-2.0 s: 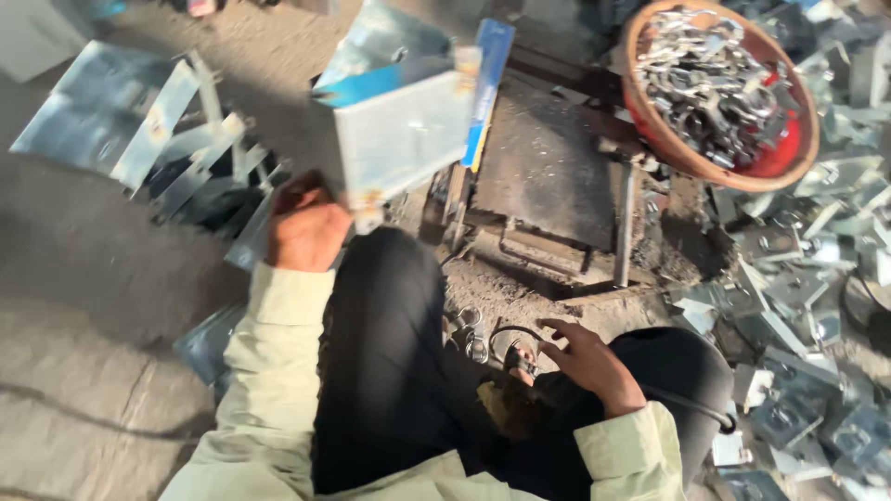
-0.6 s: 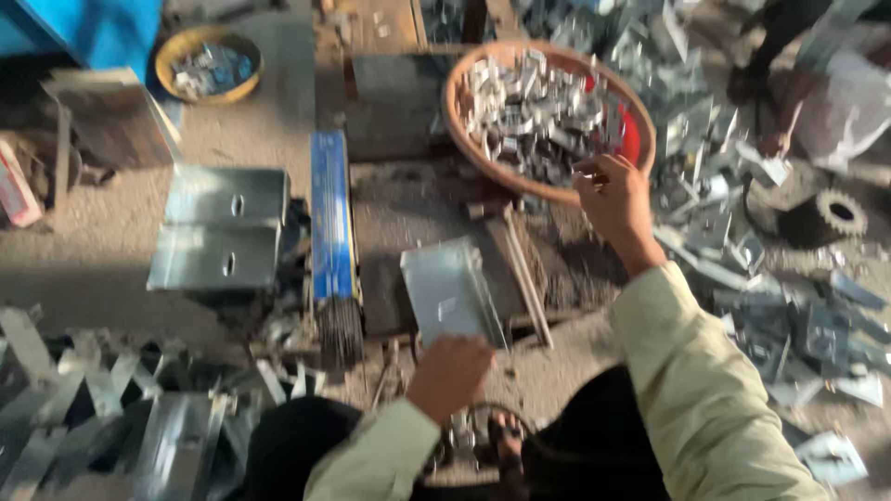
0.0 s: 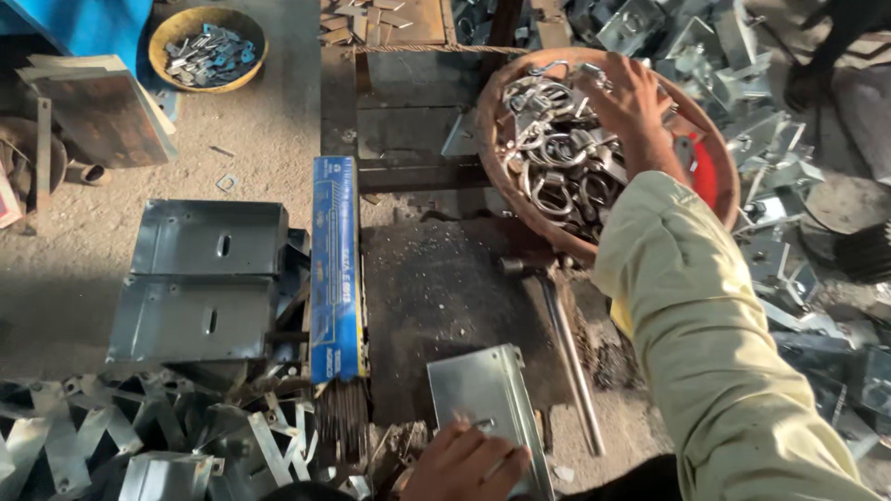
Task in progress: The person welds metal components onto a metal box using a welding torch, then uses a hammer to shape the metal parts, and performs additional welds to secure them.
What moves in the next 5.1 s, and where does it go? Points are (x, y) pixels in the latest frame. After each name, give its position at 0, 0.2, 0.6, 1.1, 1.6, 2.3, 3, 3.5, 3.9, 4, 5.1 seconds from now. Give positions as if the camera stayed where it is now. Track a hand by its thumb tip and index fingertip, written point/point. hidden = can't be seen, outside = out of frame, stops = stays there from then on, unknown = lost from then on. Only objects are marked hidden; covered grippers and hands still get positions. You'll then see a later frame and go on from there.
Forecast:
left hand: (518, 477)/(517, 456) (514, 430)/(514, 405) (556, 130)/(529, 52) (523, 104)/(529, 72) (529, 134)/(534, 92) (584, 225)/(594, 171) (564, 122)/(549, 89) (538, 143)/(523, 101) (540, 135)/(536, 120) (537, 130)/(536, 118) (558, 242)/(554, 195)
right hand: (577, 90)/(586, 71) (582, 88)/(582, 71) (560, 94)/(579, 69) (559, 101)/(584, 75) (585, 151)/(589, 100) (631, 210)/(619, 177) (642, 87)/(670, 72) (584, 141)/(607, 130) (600, 142)/(616, 119) (601, 143)/(618, 119) (703, 278)/(720, 271)

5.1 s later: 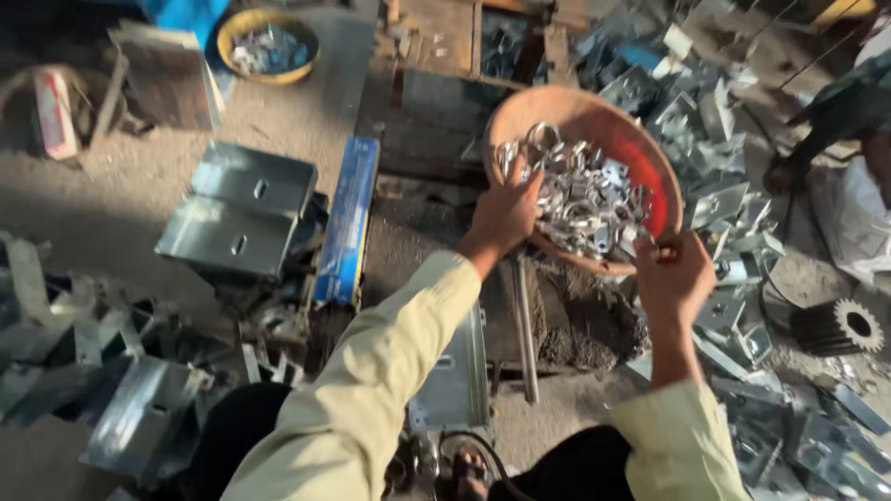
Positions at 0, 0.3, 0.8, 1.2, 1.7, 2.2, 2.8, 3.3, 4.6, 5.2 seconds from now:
galvanized metal box: (454, 373) (454, 373) (468, 372) (470, 390) (478, 353) (487, 369) (485, 348) (483, 347) (481, 289) (465, 283)
steel hammer: (525, 313) (525, 313) (525, 313) (525, 313) (525, 313) (554, 318) (586, 488) outside (543, 362) (569, 409)
metal ring with bracket: hidden (596, 352) (415, 385) (435, 406) (462, 400) (476, 405) (471, 383) (468, 380) hidden hidden
left hand: (542, 212)/(543, 180) (588, 377)/(591, 325) (400, 361)/(402, 358) (437, 389)/(437, 378) (471, 443)/(477, 424) (468, 448)/(470, 451) (478, 441)/(478, 417) (473, 443)/(472, 414) (463, 290)/(452, 303) (452, 251)/(439, 264)
right hand: (639, 249)/(652, 245) (616, 346)/(619, 340) (457, 472)/(461, 457) (449, 448)/(462, 433) (484, 389)/(484, 376) (552, 393)/(561, 389) outside outside (529, 423)/(540, 406) (524, 496)/(540, 490)

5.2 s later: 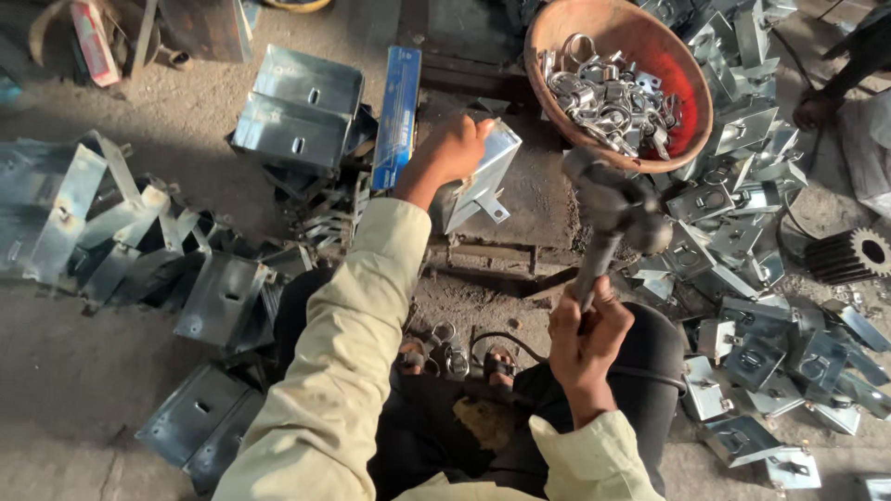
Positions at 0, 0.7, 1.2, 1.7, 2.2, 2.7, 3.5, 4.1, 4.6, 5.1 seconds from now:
galvanized metal box: (480, 177) (474, 182) (474, 176) (461, 170) (470, 183) stops
steel hammer: (603, 239) (534, 222) (512, 230) (550, 202) stops
red and black welding electrode holder: hidden hidden hidden hidden hidden (745, 398) (561, 244) (551, 246) stops
left hand: (489, 120)/(470, 140) (482, 123)/(466, 142) (488, 123)/(470, 148) (445, 123)/(450, 135) (453, 211)/(447, 213) (471, 168)/(470, 167) stops
right hand: (568, 298)/(587, 284) (541, 276)/(543, 247) (522, 284)/(524, 259) (590, 261)/(595, 240) (700, 447)/(692, 457) (784, 406)/(775, 388) (527, 261)/(580, 237) (516, 265)/(566, 244) stops

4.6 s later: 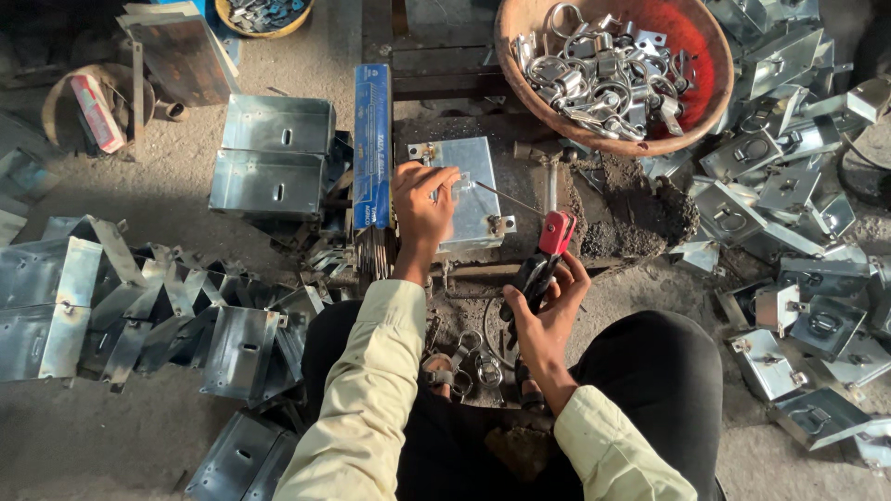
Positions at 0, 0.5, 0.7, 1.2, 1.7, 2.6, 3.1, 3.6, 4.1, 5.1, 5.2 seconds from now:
red and black welding electrode holder: (544, 259) (543, 258) (544, 259) (542, 257) (542, 255) (551, 257) (540, 258) (543, 255) (711, 326) (761, 297) (650, 267)
left hand: (453, 174)/(454, 169) (457, 175)/(455, 171) (458, 176)/(456, 170) (454, 174)/(455, 170) (454, 177)/(458, 171) (452, 176)/(459, 166) (456, 176)/(456, 170) (449, 174)/(453, 165) (454, 194)/(452, 186) stops
right hand: (508, 288)/(563, 253) (505, 288)/(562, 251) (506, 287)/(562, 251) (506, 288)/(560, 251) (512, 288)/(561, 251) (515, 283)/(570, 251) (502, 288)/(558, 251) (510, 281)/(561, 247) (722, 337)/(721, 311) (735, 328)/(757, 301) (627, 298)/(675, 270)

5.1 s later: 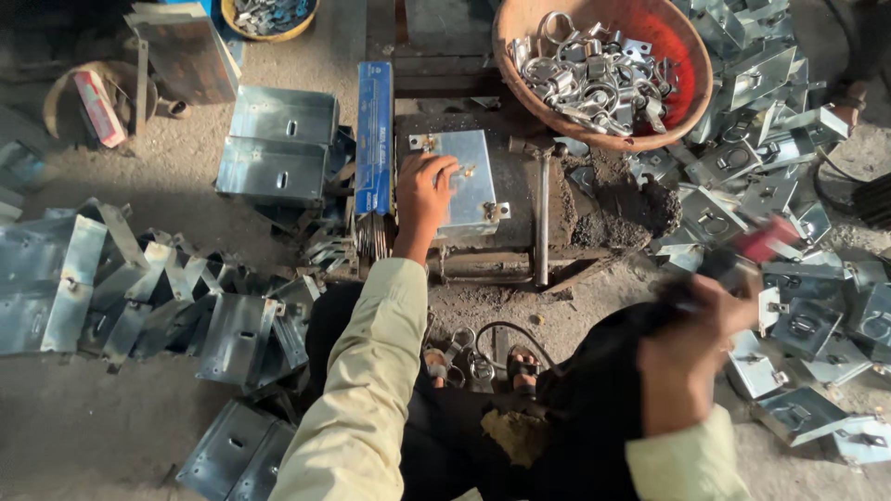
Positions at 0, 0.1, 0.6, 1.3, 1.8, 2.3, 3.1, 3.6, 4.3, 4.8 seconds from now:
galvanized metal box: (459, 182) (462, 183) (465, 178) (462, 177) (462, 173) (463, 171) (466, 194) (479, 165) (523, 267) (512, 253)
metal ring with bracket: hidden hidden hidden hidden hidden hidden hidden hidden (520, 253) (499, 262)
red and black welding electrode holder: (731, 264) (633, 239) (531, 249) (527, 239) (525, 239) (714, 254) hidden hidden hidden hidden
left hand: (451, 169)/(451, 160) (451, 170)/(452, 162) (452, 167)/(453, 161) (449, 169)/(450, 157) (449, 166)/(452, 156) (451, 161)/(452, 155) (505, 239)/(422, 226) (466, 194)/(428, 193) (438, 285)/(523, 289) (436, 289)/(497, 278)
right hand: (709, 292)/(728, 269) (612, 267)/(656, 243) (493, 280)/(547, 249) (489, 273)/(536, 244) (487, 273)/(532, 248) (738, 267)/(718, 239) (718, 401)/(710, 413) (737, 405)/(738, 395) (549, 250)/(587, 188) (491, 346)/(497, 298)

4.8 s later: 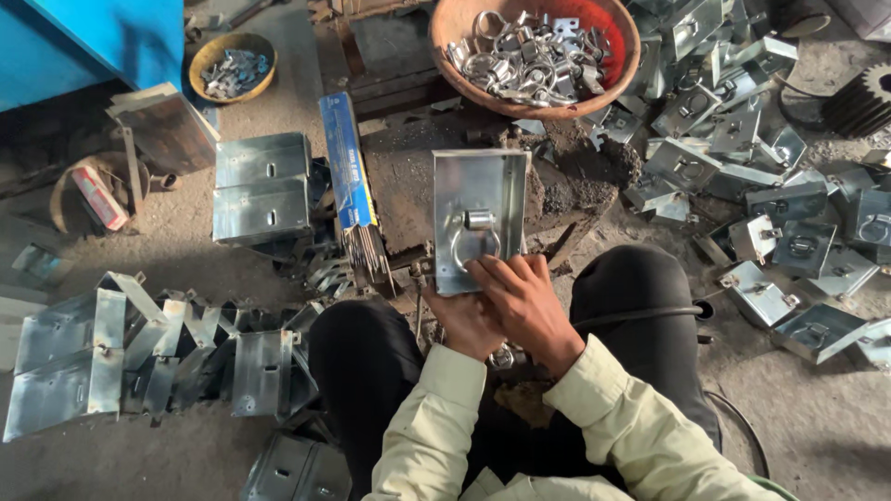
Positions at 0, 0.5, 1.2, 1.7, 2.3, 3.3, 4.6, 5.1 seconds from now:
galvanized metal box: (479, 220) (480, 223) (501, 230) (491, 228) (456, 199) (443, 180) stops
metal ring with bracket: (476, 235) (478, 238) (504, 221) (485, 239) hidden hidden hidden hidden
left hand: (432, 275)/(482, 252) (434, 275)/(482, 254) (449, 266)/(513, 258) (438, 270)/(507, 261) (434, 238)/(404, 173) (356, 226)/(344, 206) (357, 225)/(353, 210) (357, 227)/(354, 212)
right hand: (482, 306)/(474, 260) (482, 298)/(474, 264) (525, 212)/(528, 188) (549, 323)/(575, 283) (718, 333)/(689, 329) (498, 242)/(534, 202) (503, 238)/(528, 193) (505, 236)/(529, 194)

